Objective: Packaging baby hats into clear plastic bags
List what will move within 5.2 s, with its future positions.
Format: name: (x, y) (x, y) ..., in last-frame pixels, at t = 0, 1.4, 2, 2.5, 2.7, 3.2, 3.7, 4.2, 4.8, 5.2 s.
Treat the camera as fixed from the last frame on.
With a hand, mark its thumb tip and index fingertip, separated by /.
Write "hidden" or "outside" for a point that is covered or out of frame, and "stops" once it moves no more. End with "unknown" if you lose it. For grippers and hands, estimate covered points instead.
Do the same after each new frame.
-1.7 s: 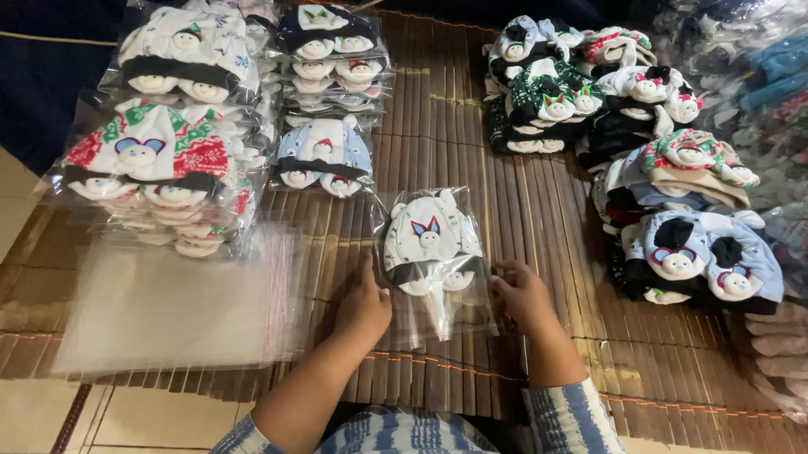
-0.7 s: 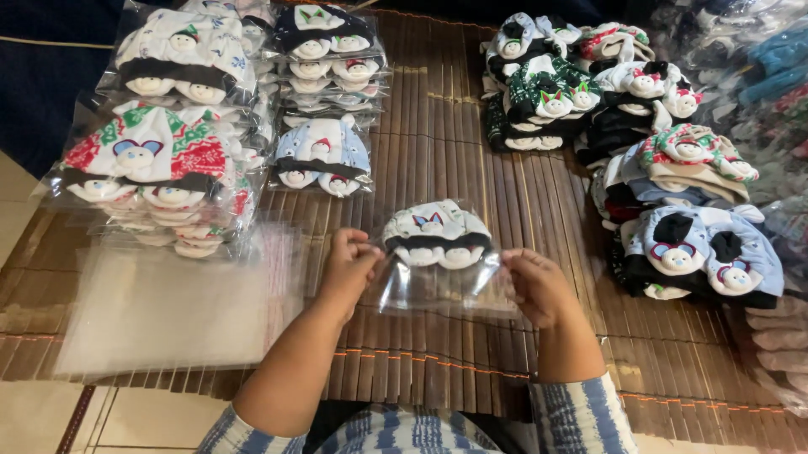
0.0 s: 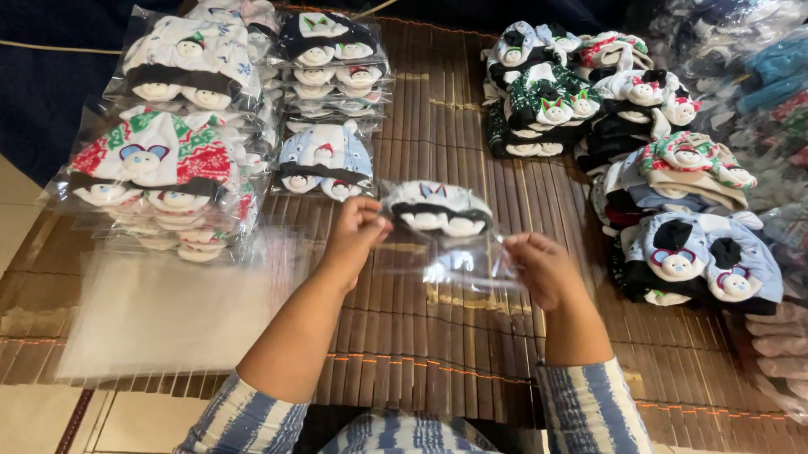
white baby hat set in clear bag: (438, 214) (441, 235) (446, 231) (444, 239) (447, 240) (441, 242) (448, 239) stops
left hand: (382, 218)/(374, 204) (378, 257)/(369, 232) (369, 274)/(390, 248) (375, 274)/(383, 243) (378, 273)/(383, 243) (377, 274)/(383, 249) (449, 221)/(445, 191) (458, 228)/(446, 199) stops
right hand: (513, 241)/(512, 240) (500, 264)/(498, 265) (500, 274)/(500, 269) (491, 280)/(495, 285) (492, 285)/(497, 288) (487, 269)/(496, 268) (451, 223)/(457, 195) (447, 227)/(456, 201) stops

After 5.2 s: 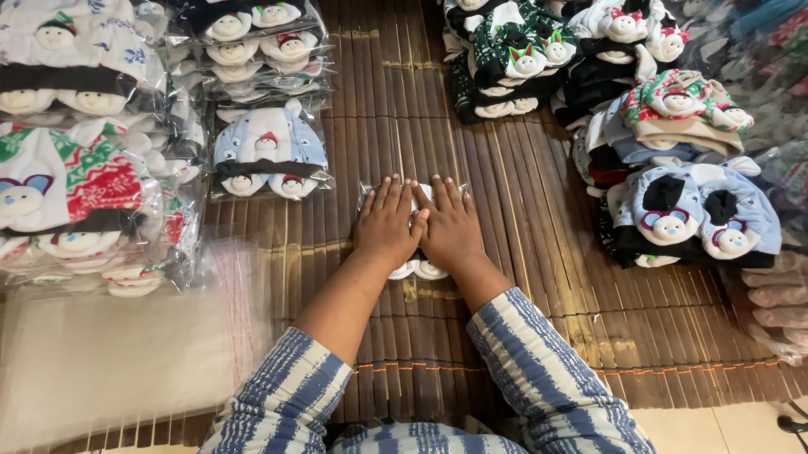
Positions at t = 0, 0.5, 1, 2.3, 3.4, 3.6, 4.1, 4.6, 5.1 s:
white baby hat set in clear bag: (419, 227) (419, 227) (419, 227) (419, 227) (406, 243) (410, 241) (406, 272) (301, 149) (278, 143)
left hand: (426, 214)/(406, 184) (427, 215)/(407, 185) (426, 215)/(405, 183) (424, 225)/(399, 187) (338, 275)/(332, 262) (336, 279)/(350, 283) (379, 267)/(361, 256) (273, 141)/(250, 120) (226, 115)/(217, 105)
right hand: (418, 215)/(416, 184) (418, 215)/(416, 186) (415, 215)/(415, 186) (424, 224)/(420, 189) (398, 298)/(385, 250) (402, 288)/(393, 242) (401, 334)/(383, 297) (416, 303)/(415, 262) (411, 304)/(414, 263)

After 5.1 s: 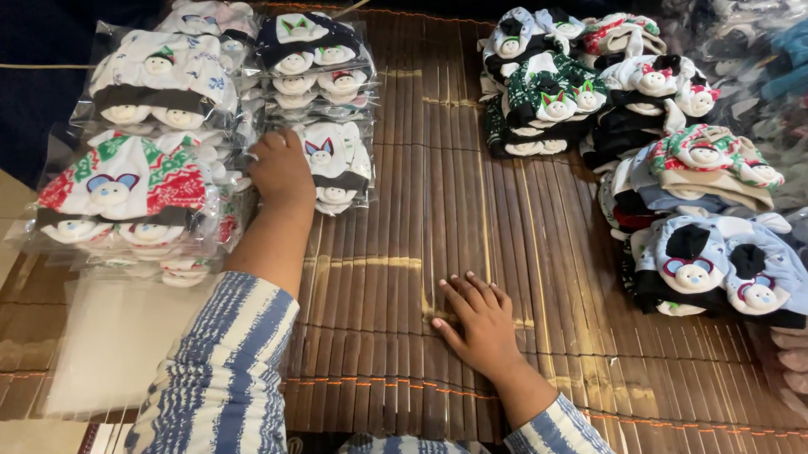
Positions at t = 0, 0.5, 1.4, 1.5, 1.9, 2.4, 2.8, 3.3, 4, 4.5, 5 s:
light blue baby hat with black brim: (723, 262) (723, 262) (723, 262) (723, 262) (723, 262) (733, 260) (765, 253) (572, 226) (428, 265) stops
light blue baby bootie: (691, 260) (691, 260) (691, 260) (691, 260) (691, 260) (691, 251) (716, 238) (533, 230) (401, 282) (404, 287) (353, 267)
light blue baby bootie: (752, 277) (752, 277) (752, 277) (752, 277) (752, 277) (771, 260) outside (606, 200) (442, 276) (443, 283) (502, 256)
left hand: (287, 137)/(280, 128) (357, 176)/(343, 146) (458, 266)/(455, 233) (459, 268)/(453, 235) (457, 269)/(451, 233) (456, 270)/(450, 234) (457, 269)/(451, 234) (459, 262)/(454, 249) (390, 269)/(379, 243) (400, 270)/(392, 254) (346, 248)/(344, 232)
right hand: (434, 321)/(439, 282) (434, 322)/(440, 286) (449, 312)/(453, 292) (487, 291)/(489, 272) (777, 295)/(770, 316) (736, 251)/(780, 284) (774, 242)/outside (565, 215)/(627, 220) (439, 325)/(447, 327) (446, 282)/(462, 268) (513, 248)/(524, 240)

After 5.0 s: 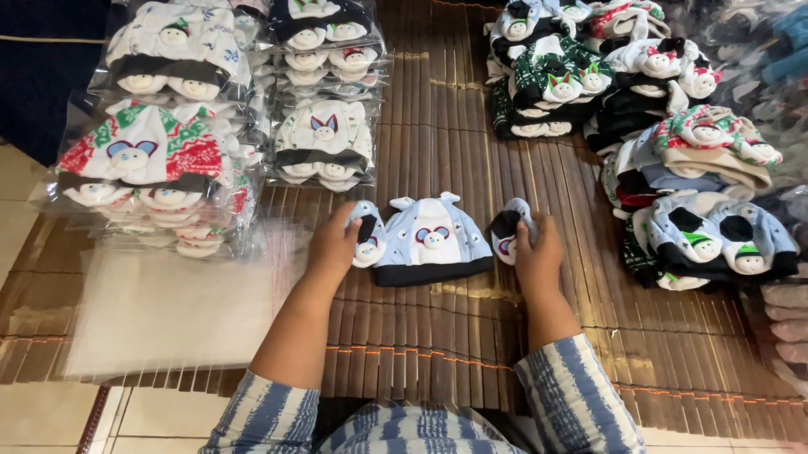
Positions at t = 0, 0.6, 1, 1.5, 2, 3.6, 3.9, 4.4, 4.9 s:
light blue baby hat with black brim: (432, 243) (432, 243) (432, 243) (432, 243) (432, 243) (449, 229) (447, 231) stops
light blue baby bootie: (510, 232) (518, 235) (518, 235) (518, 235) (518, 235) (483, 259) (478, 265) (470, 274) (470, 274)
left hand: (358, 220)/(356, 205) (397, 249)/(376, 216) (399, 264)/(387, 223) (393, 266)/(377, 225) (435, 257)/(438, 238) (445, 238)/(460, 227) (436, 247)/(458, 234) (432, 261)/(458, 247) (453, 285)/(458, 255)
right hand: (521, 225)/(532, 217) (425, 272)/(422, 236) (425, 280)/(424, 241) (434, 283)/(426, 249) (450, 259)/(444, 237) (451, 276)/(461, 250) (452, 276)/(466, 261) (490, 271)/(482, 260) (353, 268)/(337, 244)

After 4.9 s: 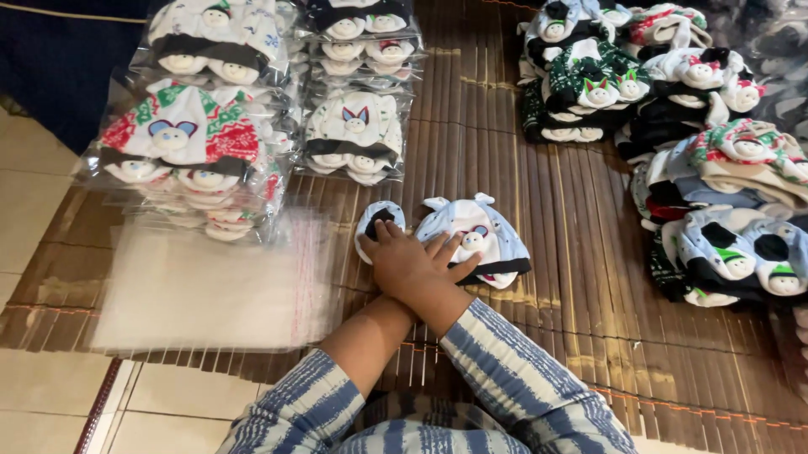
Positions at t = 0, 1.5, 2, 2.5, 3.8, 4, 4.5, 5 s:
light blue baby bootie: (380, 227) (450, 264) (438, 270) (438, 270) (450, 274) stops
light blue baby bootie: (499, 277) (499, 277) (499, 277) (499, 277) (499, 277) (487, 276) (478, 281) (482, 283)
left hand: (474, 285)/(481, 255) (440, 238)/(443, 227) (437, 245)/(442, 240) (435, 248)/(440, 241) (431, 282)/(449, 271) (443, 282)/(463, 263) (438, 284)/(457, 258) (442, 273)/(438, 272)
right hand: (376, 261)/(361, 236) (442, 285)/(428, 262) (414, 291)/(431, 260) (415, 282)/(431, 258) (493, 281)/(494, 276) (483, 282)/(489, 282) (474, 287)/(482, 286) (505, 285)/(502, 266)

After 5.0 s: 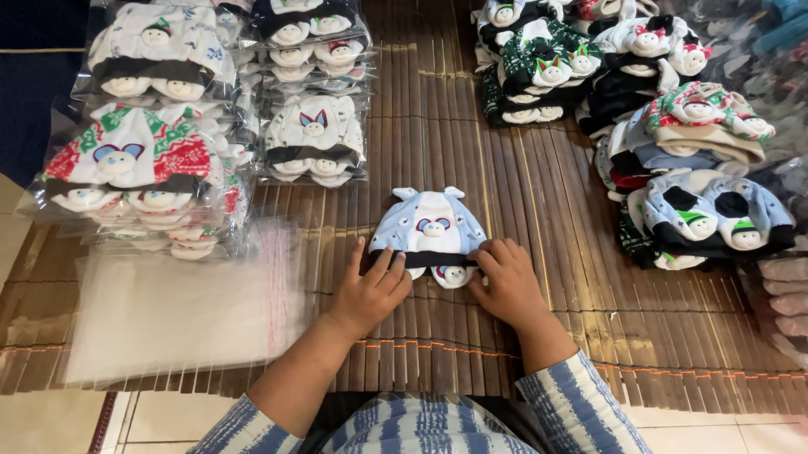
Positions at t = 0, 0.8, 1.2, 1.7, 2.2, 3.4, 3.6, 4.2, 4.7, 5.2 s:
light blue baby hat with black brim: (428, 230) (431, 231) (431, 233) (424, 232) (424, 232) (429, 230) (429, 230) (414, 209) (417, 218) (418, 216)
left hand: (409, 272)/(406, 271) (376, 275)/(388, 258) (380, 274)/(390, 260) (419, 238)/(418, 204) (422, 245)/(412, 199) (420, 242)/(379, 214) (418, 242)/(384, 209) (418, 231)/(410, 217) (273, 288)/(246, 273) (271, 285)/(261, 270)
right hand: (476, 275)/(470, 257) (490, 273)/(484, 254) (489, 279)/(486, 260) (427, 235)/(425, 204) (430, 240)/(434, 207) (436, 242)/(479, 232) (438, 245)/(475, 230) (404, 250)/(411, 223) (416, 249)/(417, 223) (420, 248)/(423, 224)

